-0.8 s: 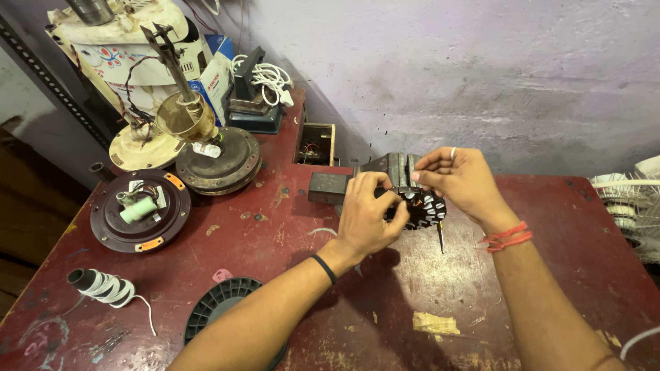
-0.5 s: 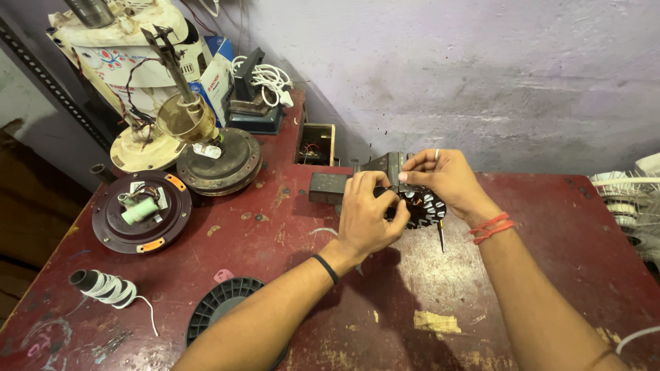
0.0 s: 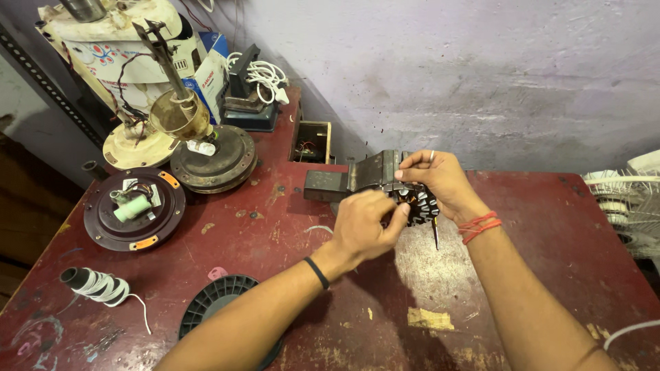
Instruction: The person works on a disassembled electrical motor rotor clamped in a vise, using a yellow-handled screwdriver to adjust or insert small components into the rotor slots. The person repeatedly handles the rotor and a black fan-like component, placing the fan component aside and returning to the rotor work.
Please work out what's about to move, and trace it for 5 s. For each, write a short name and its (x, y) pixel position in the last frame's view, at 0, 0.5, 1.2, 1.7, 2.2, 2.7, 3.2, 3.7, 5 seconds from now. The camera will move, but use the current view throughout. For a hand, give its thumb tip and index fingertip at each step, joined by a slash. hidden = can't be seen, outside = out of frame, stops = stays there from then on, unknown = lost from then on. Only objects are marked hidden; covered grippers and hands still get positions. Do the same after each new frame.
thin copper wire: (400, 190) (409, 202) (415, 209) (410, 229) (416, 237) (403, 252) (404, 231) (403, 226) (406, 196)
left hand: (409, 209)/(392, 217) (427, 225)/(424, 255) (433, 249)/(408, 263) (422, 293)/(407, 303) (406, 309)/(406, 319) (401, 314)/(395, 313) (404, 224)/(405, 212) (402, 216)/(400, 209) (410, 218)/(396, 219)
right hand: (400, 175)/(403, 167) (401, 171)/(405, 165) (407, 172)/(414, 167) (407, 175)/(412, 173) (438, 163)/(443, 165) (403, 224)/(402, 224) (402, 245)/(400, 242) (409, 242)/(401, 233) (407, 174)/(406, 168)

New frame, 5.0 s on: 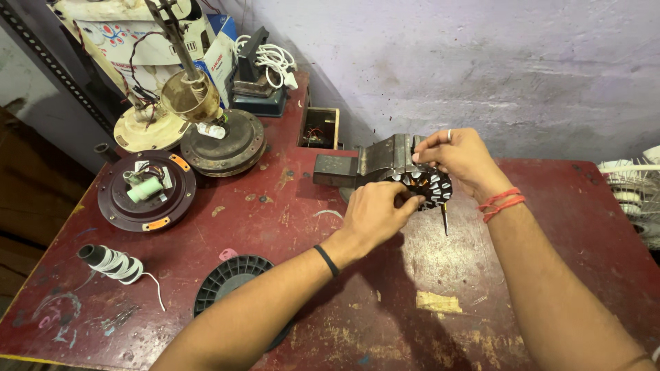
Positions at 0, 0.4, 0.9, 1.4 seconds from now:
thin copper wire: (418, 179) (420, 188) (416, 192) (419, 194)
left hand: (422, 201)/(407, 202) (428, 216)/(419, 221) (435, 231)/(431, 231) (428, 228)/(419, 234)
right hand: (419, 158)/(418, 152) (419, 161)/(416, 157) (418, 165)/(406, 164) (419, 176)/(426, 146)

